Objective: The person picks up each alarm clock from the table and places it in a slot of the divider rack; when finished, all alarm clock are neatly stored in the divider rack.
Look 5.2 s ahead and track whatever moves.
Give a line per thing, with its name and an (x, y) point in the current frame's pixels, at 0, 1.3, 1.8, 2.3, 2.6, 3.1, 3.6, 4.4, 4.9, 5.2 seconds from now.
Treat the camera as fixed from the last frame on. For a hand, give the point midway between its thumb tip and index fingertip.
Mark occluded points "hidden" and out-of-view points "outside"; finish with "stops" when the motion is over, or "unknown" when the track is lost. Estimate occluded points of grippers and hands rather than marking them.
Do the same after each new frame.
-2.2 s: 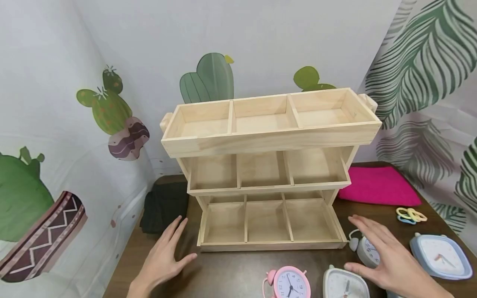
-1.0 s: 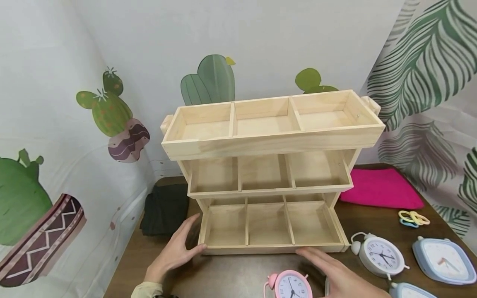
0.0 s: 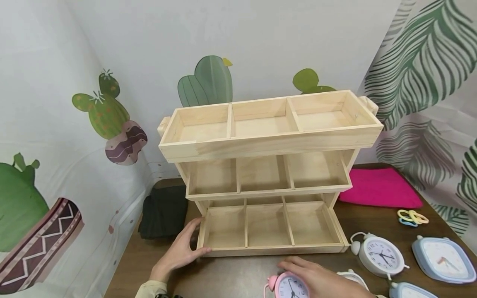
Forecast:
pink twin-bell alarm clock: (291, 289) (290, 288) (292, 288) (293, 287) (295, 287) (299, 284) (305, 277) (315, 255) (318, 239) (318, 229)
right hand: (285, 287) (283, 293) (284, 291) (286, 290) (287, 288) (292, 287) (296, 279) (308, 256) (313, 239) (318, 231)

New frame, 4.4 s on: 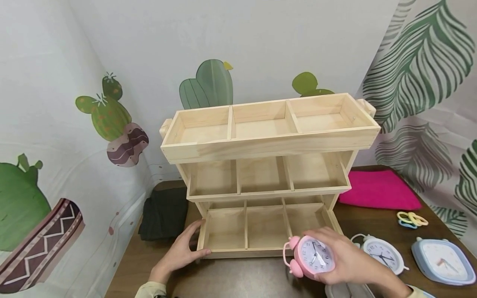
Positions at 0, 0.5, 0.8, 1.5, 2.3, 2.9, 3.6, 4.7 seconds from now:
pink twin-bell alarm clock: (315, 256) (318, 240) (318, 231) (319, 225) (315, 224) (314, 226) stops
right hand: (308, 257) (313, 240) (317, 233) (316, 226) (314, 225) (311, 227) stops

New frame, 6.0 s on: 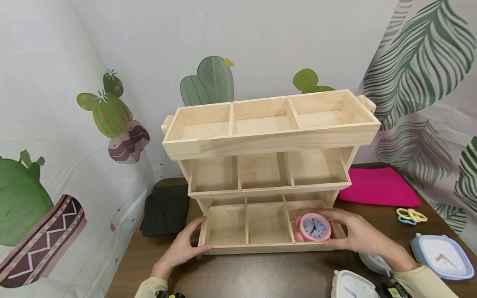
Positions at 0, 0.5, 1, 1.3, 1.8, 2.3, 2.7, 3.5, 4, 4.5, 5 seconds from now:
white square alarm clock: (355, 286) (355, 286) (355, 286) (355, 286) (355, 286) (355, 286) (355, 286) (347, 287) (344, 288) (339, 286) (329, 281)
right hand: (323, 230) (331, 241) (341, 259) (342, 268) (348, 277) (348, 280) (347, 283) (344, 285) (342, 287) (334, 284) (321, 280)

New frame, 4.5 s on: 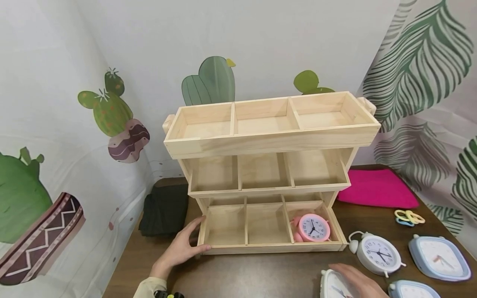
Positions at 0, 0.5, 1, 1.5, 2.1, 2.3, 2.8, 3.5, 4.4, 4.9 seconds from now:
white square alarm clock: (338, 286) (328, 282) (314, 275) (303, 260) (292, 240) (286, 236) (279, 229) (271, 225) (264, 226) (264, 226)
right hand: (333, 284) (320, 280) (307, 274) (297, 259) (285, 239) (281, 236) (273, 227) (264, 222) (258, 224) (257, 224)

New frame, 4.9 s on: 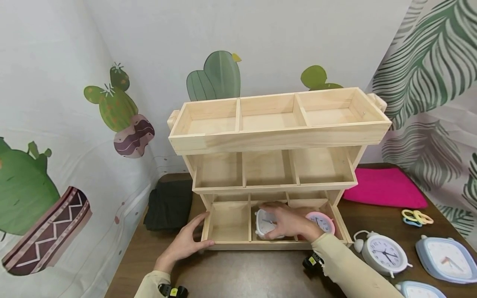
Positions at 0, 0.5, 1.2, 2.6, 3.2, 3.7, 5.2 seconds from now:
right hand: (261, 221) (261, 222) (261, 222) (278, 222) (296, 223) (314, 228) (370, 232)

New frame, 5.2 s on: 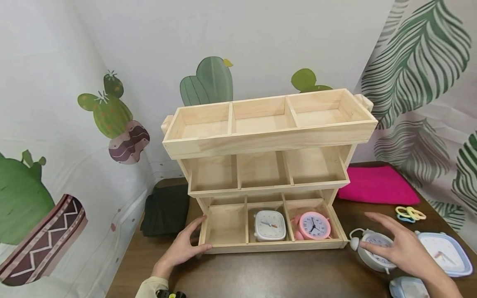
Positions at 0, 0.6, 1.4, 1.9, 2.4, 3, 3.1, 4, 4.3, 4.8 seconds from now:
white twin-bell alarm clock: (376, 252) (376, 252) (375, 249) (375, 250) (377, 250) (381, 249) (380, 248) (367, 239) (356, 234) (334, 227)
right hand: (364, 229) (368, 235) (366, 243) (367, 246) (369, 245) (373, 242) (372, 241) (360, 231) (348, 228) (326, 223)

